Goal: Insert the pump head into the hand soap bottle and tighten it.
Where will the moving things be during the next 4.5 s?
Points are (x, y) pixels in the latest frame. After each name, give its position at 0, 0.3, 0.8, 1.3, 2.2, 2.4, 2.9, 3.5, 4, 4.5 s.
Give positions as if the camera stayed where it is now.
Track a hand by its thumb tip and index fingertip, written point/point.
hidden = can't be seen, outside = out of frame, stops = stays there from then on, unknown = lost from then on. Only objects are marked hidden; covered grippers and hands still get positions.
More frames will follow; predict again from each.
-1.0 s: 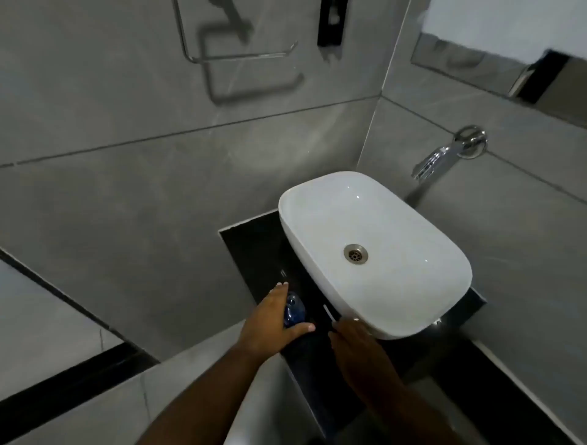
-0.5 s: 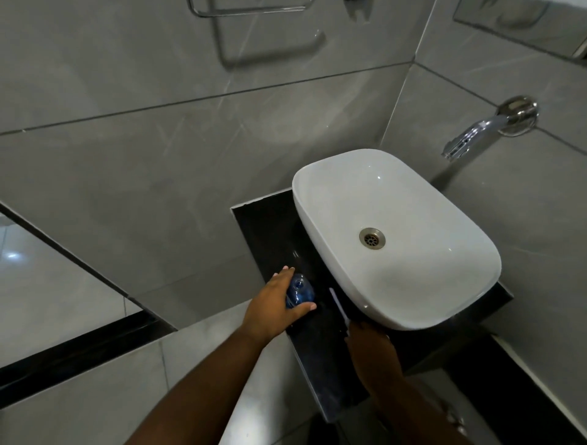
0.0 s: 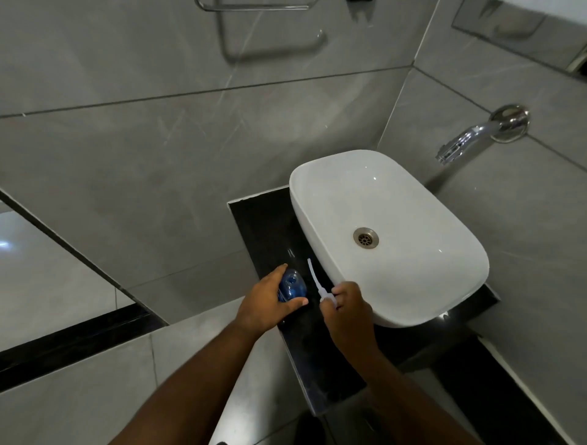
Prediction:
white pump head with tube: (326, 295) (328, 261) (305, 264) (293, 276) stops
right hand: (327, 297)/(330, 297) (343, 252)/(338, 260) (294, 252)/(306, 255) (288, 287)/(288, 271) (288, 284)/(290, 270) (292, 282)/(293, 276) (288, 282)/(292, 273) (293, 283)/(297, 277) (293, 285)/(298, 275) (294, 283)/(289, 268)

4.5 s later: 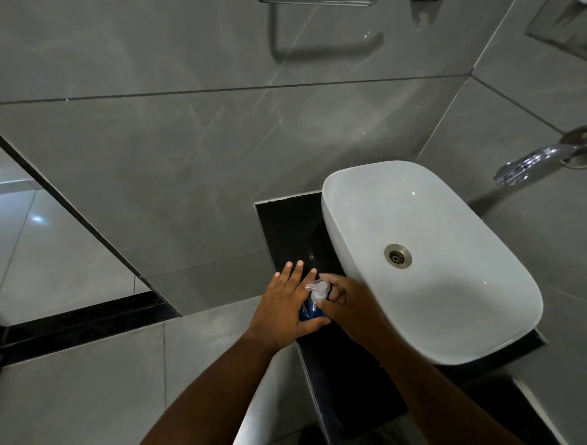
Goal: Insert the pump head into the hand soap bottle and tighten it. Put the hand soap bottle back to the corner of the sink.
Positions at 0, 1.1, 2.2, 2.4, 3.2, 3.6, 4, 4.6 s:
blue hand soap bottle: (311, 307) (312, 308) (311, 309) (311, 307) (310, 308) (313, 308) (315, 308) (308, 292)
white pump head with tube: (319, 290) (322, 291) (320, 294) (322, 291) (321, 294) (319, 292) (317, 290) (314, 278)
left hand: (329, 315)/(315, 267) (329, 317)/(313, 268) (328, 317)/(314, 271) (329, 315)/(316, 271) (328, 316)/(315, 269) (329, 318)/(315, 270) (332, 316)/(315, 270) (321, 304)/(307, 269)
right hand: (320, 300)/(316, 283) (320, 301)/(321, 292) (312, 299)/(317, 288) (315, 297)/(318, 291) (313, 301)/(316, 283) (320, 293)/(322, 281) (313, 294)/(327, 290) (313, 291)/(309, 276)

